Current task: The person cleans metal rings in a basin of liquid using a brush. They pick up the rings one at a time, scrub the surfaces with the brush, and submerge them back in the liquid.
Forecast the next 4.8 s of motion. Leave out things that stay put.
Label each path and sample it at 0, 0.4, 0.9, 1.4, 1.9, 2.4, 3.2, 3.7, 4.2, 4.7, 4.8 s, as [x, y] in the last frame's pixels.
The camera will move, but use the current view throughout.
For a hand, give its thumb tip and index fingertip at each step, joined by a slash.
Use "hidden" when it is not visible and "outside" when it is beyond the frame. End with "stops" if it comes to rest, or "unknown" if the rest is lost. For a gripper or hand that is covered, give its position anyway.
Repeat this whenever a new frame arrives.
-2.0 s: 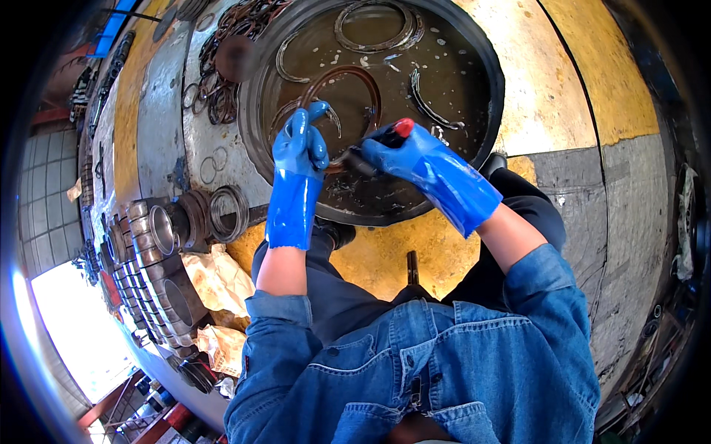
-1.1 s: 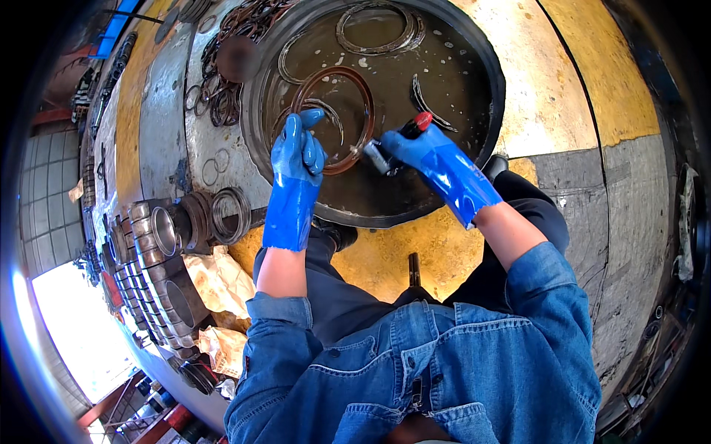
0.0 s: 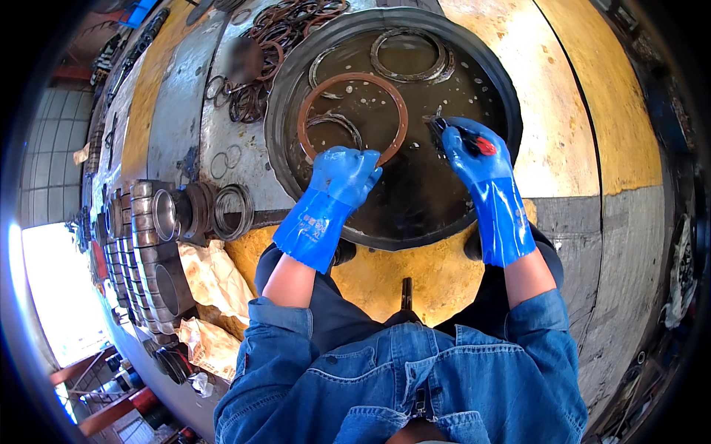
black paintbrush with red tip: [462, 138] [445, 150] [495, 117] [508, 115] [500, 119] [444, 136] [438, 129] [416, 127] [398, 124] [377, 199] [386, 207]
rust-brown metal ring: [352, 123] [357, 135] [286, 16] [322, 7] [322, 7] [322, 7] [322, 7] [322, 7] [322, 7] hidden hidden
dark brown metal ring: [458, 127] [458, 127] [458, 127] [458, 127] [459, 139] [367, 159] [388, 170] [390, 170] [388, 158] [390, 165] [393, 166]
left hand: [373, 169]/[370, 164] [382, 179]/[378, 177] [307, 51]/[305, 37] [435, 138]/[419, 142] [433, 135]/[425, 137] [342, 150]/[343, 157] [363, 163]/[363, 163] [366, 167]/[367, 160] [359, 152]/[363, 152] [360, 150]/[364, 161] [361, 146]/[362, 156]
right hand: [449, 133]/[448, 126] [443, 144]/[443, 128] [484, 109]/[482, 102] [504, 116]/[500, 113] [494, 120]/[491, 115] [439, 134]/[441, 133] [428, 126]/[432, 136] [404, 131]/[406, 128] [388, 123]/[379, 124] [376, 208]/[363, 199] [388, 214]/[377, 205]

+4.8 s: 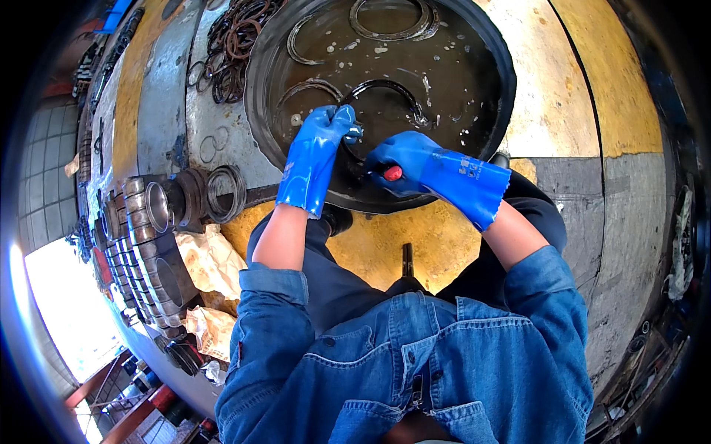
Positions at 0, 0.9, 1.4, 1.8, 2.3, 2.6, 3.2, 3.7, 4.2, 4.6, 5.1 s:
black paintbrush with red tip: [380, 170] [394, 112] [397, 87] [401, 129] [407, 92] [408, 105] [405, 107] [391, 127] [442, 81] [454, 74] [428, 113]
dark brown metal ring: [383, 125] [346, 115] [355, 125] [341, 107] [347, 113] [351, 104] [377, 115] [377, 118] [381, 116] [374, 117] [348, 94]
left hand: [349, 109]/[351, 120] [319, 96]/[322, 104] [327, 98]/[327, 110] [318, 92]/[318, 103] [325, 96]/[323, 108] [321, 92]/[324, 105] [355, 106]/[346, 106] [353, 106]/[341, 104] [365, 114]/[360, 115] [358, 118]/[355, 111] [307, 93]/[314, 90]
right hand: [382, 177]/[370, 169] [390, 110]/[389, 97] [389, 90]/[384, 79] [388, 127]/[394, 134] [398, 96]/[396, 91] [395, 109]/[399, 116] [398, 117]/[405, 114] [375, 129]/[375, 131] [426, 76]/[420, 77] [442, 71]/[435, 72] [427, 114]/[416, 107]

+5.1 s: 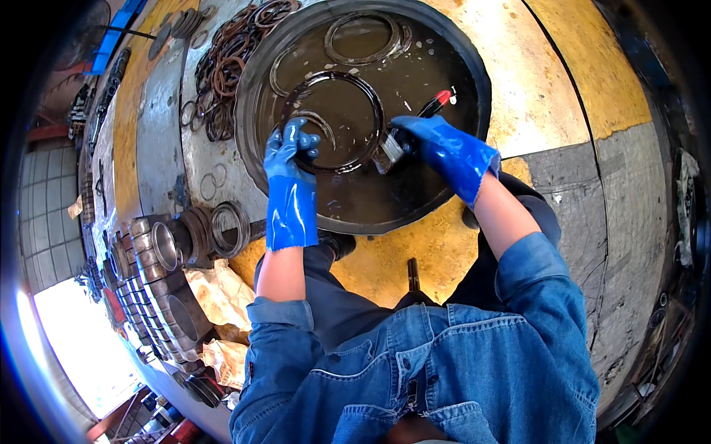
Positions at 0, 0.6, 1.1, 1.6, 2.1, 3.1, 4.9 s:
black paintbrush with red tip: [411, 130] [340, 159] [381, 205] [426, 120] [425, 104] [387, 158] [398, 105]
dark brown metal ring: [331, 122] [333, 144] [346, 144] [319, 126] [338, 138] [335, 128] [339, 137]
left hand: [293, 126]/[300, 122] [293, 123]/[330, 118] [317, 127]/[332, 132] [276, 135]/[288, 129] [289, 135]/[295, 135] [313, 125]/[325, 132] [309, 128]/[319, 121]
right hand: [411, 130]/[399, 125] [335, 154]/[320, 139] [382, 194]/[369, 183] [412, 118]/[409, 119] [416, 106]/[413, 108] [377, 148]/[374, 150] [381, 109]/[376, 101]

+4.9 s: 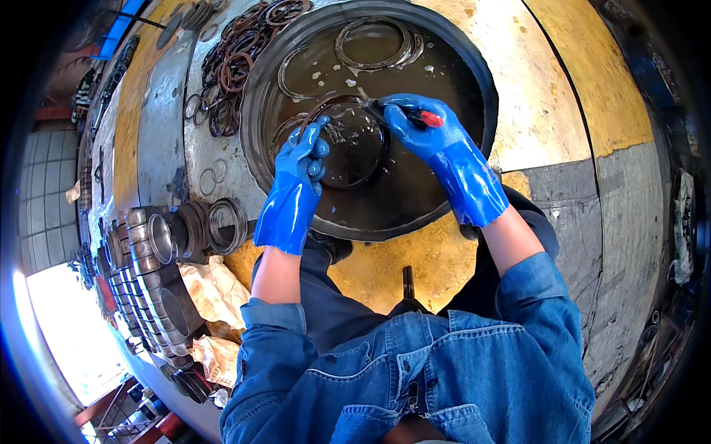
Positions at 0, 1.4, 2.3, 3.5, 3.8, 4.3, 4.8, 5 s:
black paintbrush with red tip: [404, 113] [381, 161] [378, 164] [385, 153] [398, 128] [425, 114] [395, 112] [419, 115]
dark brown metal ring: [343, 141] [356, 141] [336, 132] [364, 138] [370, 150] [377, 155] [373, 154] [353, 140]
left hand: [314, 130]/[324, 124] [339, 135]/[341, 126] [305, 125]/[312, 117] [319, 136]/[328, 129] [338, 144]/[346, 140] [355, 158]/[355, 149] [348, 157]/[349, 147] [334, 147]/[334, 138]
right hand: [387, 116]/[383, 108] [374, 151]/[369, 156] [370, 161]/[368, 162] [376, 159]/[375, 157] [381, 137]/[378, 132] [411, 105]/[419, 113] [379, 114]/[379, 115] [407, 110]/[411, 115]

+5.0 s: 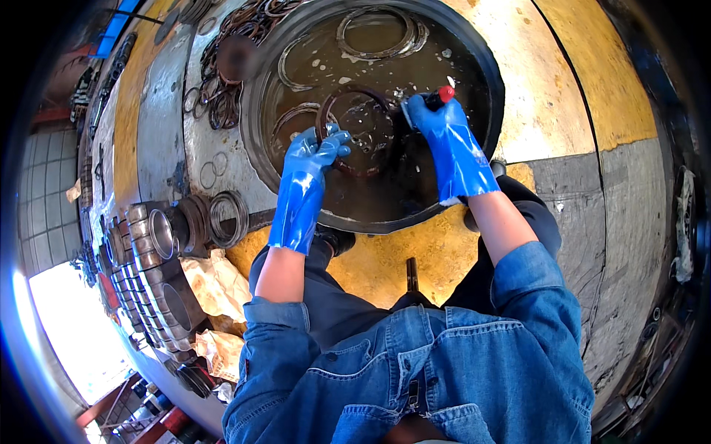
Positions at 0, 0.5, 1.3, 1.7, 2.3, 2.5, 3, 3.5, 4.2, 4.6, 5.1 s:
black paintbrush with red tip: [423, 104] [364, 116] [398, 131] [425, 104] [416, 131] [398, 129] [373, 143] [394, 136] [391, 167] [390, 152] [392, 143]
dark brown metal ring: [355, 130] [344, 128] [340, 123] [345, 131] [347, 125] [338, 124] [353, 145] [350, 121] [371, 149] [371, 151] [357, 127]
left hand: [337, 138]/[336, 128] [309, 125]/[328, 126] [316, 126]/[324, 131] [318, 136]/[323, 139] [330, 137]/[333, 141] [323, 136]/[326, 140] [335, 135]/[337, 140] [336, 129]/[338, 132] [339, 123]/[343, 127] [356, 129]/[355, 134] [347, 127]/[344, 122]
right hand: [411, 99]/[415, 104] [354, 112]/[350, 122] [384, 137]/[383, 135] [406, 101]/[403, 108] [416, 136]/[403, 127] [391, 137]/[388, 141] [381, 135]/[360, 118] [385, 137]/[387, 141] [399, 177]/[393, 168] [390, 150]/[383, 136] [382, 142]/[386, 150]

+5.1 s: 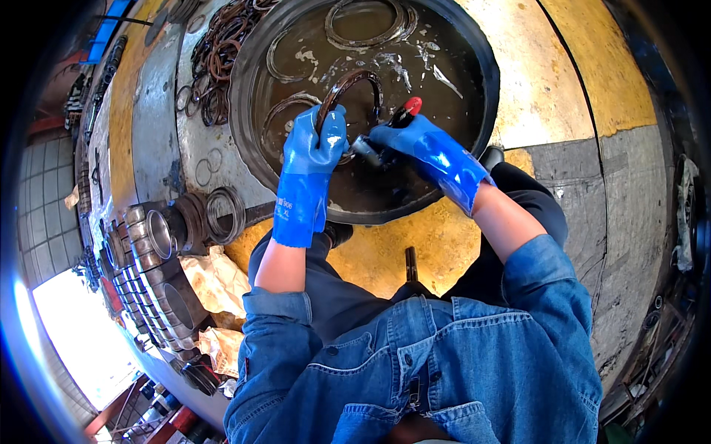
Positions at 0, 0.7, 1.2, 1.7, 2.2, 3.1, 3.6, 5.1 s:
black paintbrush with red tip: [386, 132] [423, 85] [437, 74] [426, 105] [412, 97] [443, 72] [439, 77] [457, 60]
dark brown metal ring: [348, 117] [352, 119] [371, 127] [328, 106] [331, 121] [347, 107] [372, 110] outside
left hand: [338, 118]/[334, 112] [341, 121]/[336, 115] [365, 140]/[354, 134] [280, 107]/[296, 108] [302, 114]/[308, 114] [287, 115]/[303, 106] [323, 117]/[339, 112] [239, 45]/[246, 47]
right hand: [374, 132]/[380, 139] [406, 87]/[407, 94] [417, 62]/[419, 77] [413, 97]/[412, 97] [388, 105]/[388, 107] [425, 75]/[423, 73] [419, 78]/[420, 76] [434, 65]/[428, 67]

